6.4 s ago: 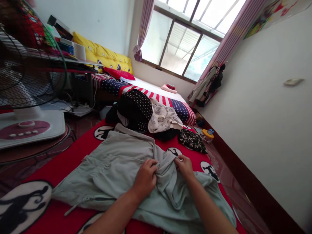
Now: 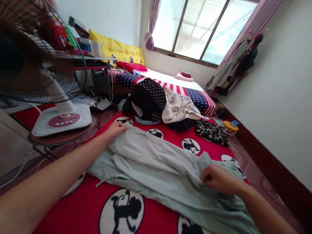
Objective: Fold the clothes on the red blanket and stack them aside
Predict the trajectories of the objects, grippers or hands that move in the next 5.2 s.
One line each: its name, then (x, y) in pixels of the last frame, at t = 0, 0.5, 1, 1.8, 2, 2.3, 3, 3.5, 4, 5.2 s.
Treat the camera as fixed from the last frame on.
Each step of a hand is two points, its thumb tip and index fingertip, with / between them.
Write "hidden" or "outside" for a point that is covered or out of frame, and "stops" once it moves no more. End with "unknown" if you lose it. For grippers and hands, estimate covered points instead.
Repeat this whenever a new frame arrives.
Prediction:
pale green drawstring garment: (161, 168) (160, 168) (161, 168) (162, 171) (164, 170) (165, 168) (165, 162) (161, 159) (164, 162) (165, 169)
right hand: (209, 182)/(205, 185) (202, 166)/(203, 166) (199, 167)/(198, 167) (189, 166)/(187, 166) (196, 151)/(195, 151) (199, 145)/(198, 145) (198, 145)/(197, 145) (189, 144)/(188, 145) (198, 139)/(197, 138) (199, 173)/(186, 165)

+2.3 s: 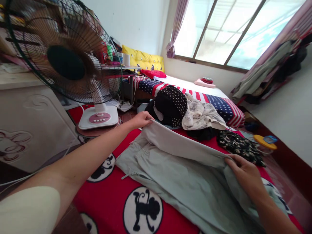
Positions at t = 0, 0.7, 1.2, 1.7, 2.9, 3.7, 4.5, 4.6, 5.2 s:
pale green drawstring garment: (185, 175) (184, 169) (180, 166) (183, 169) (185, 176) (179, 177) (172, 175) (176, 175) (175, 176)
left hand: (151, 123)/(155, 122) (157, 114)/(165, 108) (160, 106)/(163, 105) (153, 109)/(153, 109) (130, 141)/(135, 145) (174, 161)/(178, 150) unknown
right hand: (225, 158)/(223, 157) (224, 158)/(222, 157) (212, 155)/(209, 156) (223, 151)/(222, 149) (222, 190)/(207, 178) (222, 200)/(211, 181) (259, 178)/(261, 177) (258, 180)/(258, 182) (270, 197)/(269, 197)

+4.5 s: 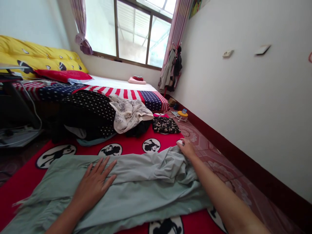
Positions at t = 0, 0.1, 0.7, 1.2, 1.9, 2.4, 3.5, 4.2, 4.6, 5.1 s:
pale green drawstring garment: (122, 189) (122, 188) (122, 189) (119, 190) (118, 193) (118, 199) (117, 188) (116, 187) (119, 186) (118, 187)
right hand: (178, 143)/(179, 141) (178, 145)/(178, 145) (185, 151)/(185, 151) (187, 167)/(188, 167) (241, 186)/(228, 176) (214, 180)/(210, 178) (169, 162)/(168, 157) (174, 159)/(171, 154) (184, 164)/(183, 166) (179, 170)/(174, 166)

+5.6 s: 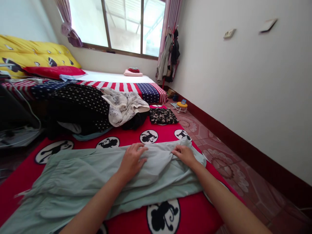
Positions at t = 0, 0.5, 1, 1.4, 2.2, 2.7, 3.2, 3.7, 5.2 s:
pale green drawstring garment: (115, 179) (111, 180) (113, 179) (118, 179) (123, 177) (126, 178) (124, 177) (117, 180) (106, 183)
left hand: (146, 157)/(148, 151) (141, 184)/(143, 186) (136, 186)/(138, 189) (151, 193)/(157, 187) (85, 170)/(87, 164) (48, 179)/(49, 185) (81, 168)/(88, 155) (109, 169)/(111, 155) (160, 204)/(165, 176)
right hand: (172, 150)/(175, 153) (165, 153)/(167, 153) (166, 146)/(167, 149) (171, 148)/(170, 146) (145, 163)/(143, 159) (143, 163)/(143, 160) (116, 190)/(103, 183) (113, 193)/(105, 180) (168, 148)/(171, 152)

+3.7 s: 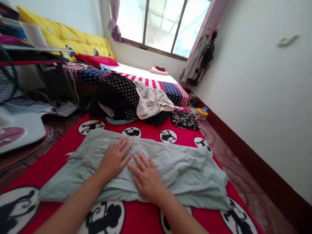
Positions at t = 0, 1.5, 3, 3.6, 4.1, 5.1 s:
pale green drawstring garment: (136, 169) (127, 168) (131, 167) stops
left hand: (131, 156)/(135, 144) (176, 207)/(184, 181) (151, 164)/(153, 151) (151, 164)/(153, 151) (166, 195)/(166, 189) (161, 180)/(160, 183)
right hand: (133, 180)/(128, 165) (187, 154)/(189, 159) (167, 160)/(170, 147) (190, 153)/(190, 148) (214, 189)/(213, 178) (214, 181)/(215, 187)

